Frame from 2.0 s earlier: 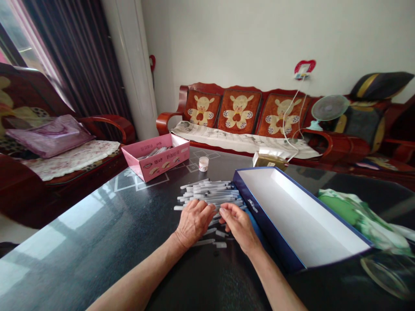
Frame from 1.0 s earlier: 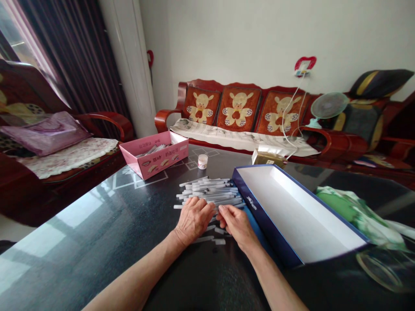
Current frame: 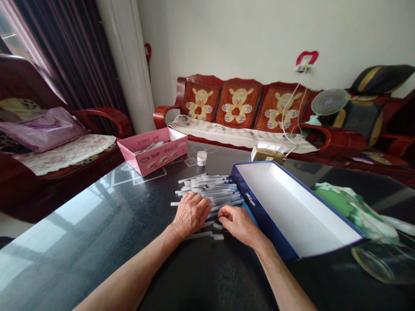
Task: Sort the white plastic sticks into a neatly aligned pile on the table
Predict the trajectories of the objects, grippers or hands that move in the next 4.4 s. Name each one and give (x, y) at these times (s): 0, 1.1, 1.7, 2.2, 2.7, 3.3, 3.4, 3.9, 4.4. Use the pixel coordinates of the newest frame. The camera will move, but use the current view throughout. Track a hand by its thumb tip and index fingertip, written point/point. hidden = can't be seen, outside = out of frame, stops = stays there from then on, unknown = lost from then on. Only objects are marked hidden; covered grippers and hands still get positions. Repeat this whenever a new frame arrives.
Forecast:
white plastic pen stick: (193, 204) (187, 204) (184, 200) (188, 200) (204, 191) (209, 202) (213, 202) hidden hidden
left hand: (211, 206)/(210, 204) (208, 203)/(206, 205) (201, 199)/(203, 192) (204, 201)/(208, 193) (194, 179)/(191, 177) (216, 205)/(213, 206) (220, 206)/(215, 215) (226, 211)/(225, 229) (227, 209)/(229, 229)
right hand: (222, 218)/(219, 220) (232, 197)/(228, 199) (232, 208)/(226, 210) (226, 217)/(220, 217) (223, 197)/(216, 197) (223, 197)/(221, 198) (224, 197)/(219, 196) (231, 201)/(221, 204) (233, 198)/(224, 203)

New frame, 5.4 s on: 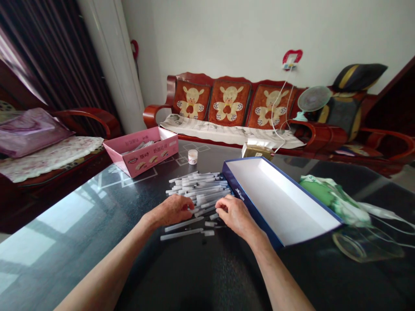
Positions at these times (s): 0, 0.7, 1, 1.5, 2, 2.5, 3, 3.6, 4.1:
white plastic pen stick: hidden (201, 214) (201, 214) (201, 206) (206, 192) (189, 192) (186, 204) (186, 208) (186, 209)
left hand: (189, 213)/(193, 213) (190, 207)/(188, 211) (193, 206)/(191, 210) (204, 211)/(205, 204) (195, 196)/(197, 193) (199, 199)/(203, 191) (207, 208)/(205, 204) stops
right hand: (221, 208)/(217, 211) (214, 212)/(210, 211) (214, 212)/(210, 212) (211, 207)/(207, 207) (221, 195)/(220, 189) (219, 191)/(214, 200) (212, 197)/(213, 215) (211, 199)/(213, 213) (212, 200)/(210, 209)

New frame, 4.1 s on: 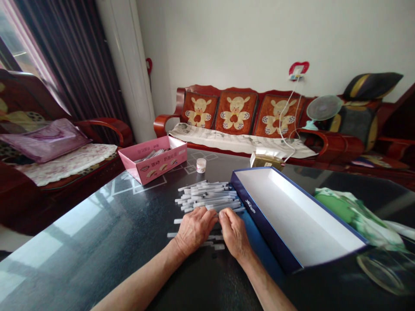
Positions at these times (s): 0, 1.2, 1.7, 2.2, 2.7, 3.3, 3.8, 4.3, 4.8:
white plastic pen stick: (196, 219) (194, 215) (194, 216) (193, 216) (193, 215) (193, 215) (190, 215) (187, 212) (193, 197)
left hand: (216, 218)/(215, 216) (213, 215)/(213, 215) (212, 215)/(211, 216) (212, 215)/(211, 217) (212, 215)/(210, 217) (211, 215)/(213, 212) (212, 215)/(212, 210) (206, 213)/(209, 207) (196, 203)/(203, 195)
right hand: (222, 212)/(220, 221) (218, 211)/(216, 218) (219, 210)/(217, 216) (217, 211)/(215, 213) (219, 212)/(217, 212) (219, 220)/(216, 220) (232, 204)/(229, 209) (224, 211)/(220, 211) (224, 221)/(219, 217)

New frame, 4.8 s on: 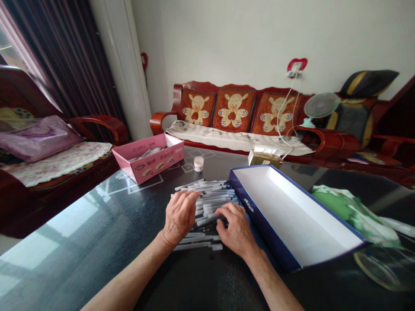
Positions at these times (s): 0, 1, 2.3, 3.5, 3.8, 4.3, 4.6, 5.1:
white plastic pen stick: (189, 196) (208, 209) hidden hidden hidden hidden hidden hidden
left hand: (193, 202)/(200, 194) (211, 213)/(211, 212) (230, 219)/(227, 235) (200, 226)/(204, 224) (200, 216)/(199, 219) stops
right hand: (221, 220)/(216, 216) (223, 204)/(219, 204) (230, 210)/(217, 217) (222, 223)/(220, 228) (224, 217)/(221, 217) (226, 219)/(222, 217) (226, 221)/(223, 217) (226, 223)/(223, 218)

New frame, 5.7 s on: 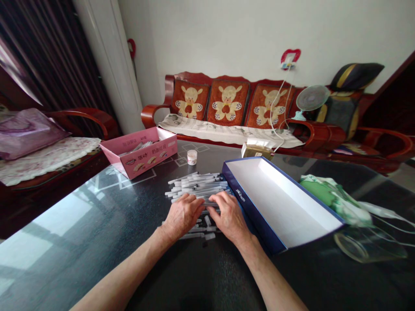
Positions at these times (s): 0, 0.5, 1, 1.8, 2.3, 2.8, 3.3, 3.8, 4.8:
white plastic pen stick: (204, 203) (203, 195) (186, 205) stops
left hand: (203, 206)/(203, 203) (197, 199)/(198, 189) (204, 206)/(201, 202) (203, 205)/(196, 206) (204, 205)/(197, 207) (204, 204)/(197, 207) (203, 204)/(196, 208) (203, 205)/(196, 208) (205, 208)/(202, 204)
right hand: (212, 206)/(209, 200) (217, 194)/(215, 193) (211, 197)/(210, 205) (213, 198)/(210, 202) (211, 198)/(209, 206) (211, 199)/(209, 205) (209, 200)/(209, 204) (210, 199)/(209, 201) (210, 200)/(209, 206)

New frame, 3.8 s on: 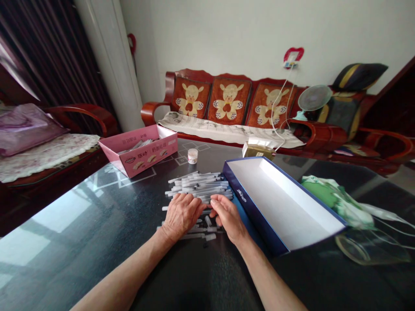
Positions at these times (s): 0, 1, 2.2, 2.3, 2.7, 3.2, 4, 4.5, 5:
white plastic pen stick: (186, 207) (187, 206) (204, 193) (204, 195) (203, 198) (202, 199) (188, 208) (185, 212) (185, 203)
left hand: (204, 205)/(197, 208) (206, 208)/(203, 203) (194, 193)/(191, 190) (193, 191)/(189, 189) (194, 194)/(189, 193) (200, 203)/(201, 197) (204, 206)/(203, 205) (205, 208)/(206, 203) (201, 205)/(203, 201)
right hand: (212, 199)/(210, 201) (211, 200)/(210, 206) (225, 195)/(222, 190) (225, 195)/(222, 190) (225, 199)/(225, 197) (220, 199)/(220, 197) (212, 198)/(205, 197) (211, 198)/(204, 199) (207, 202)/(203, 200)

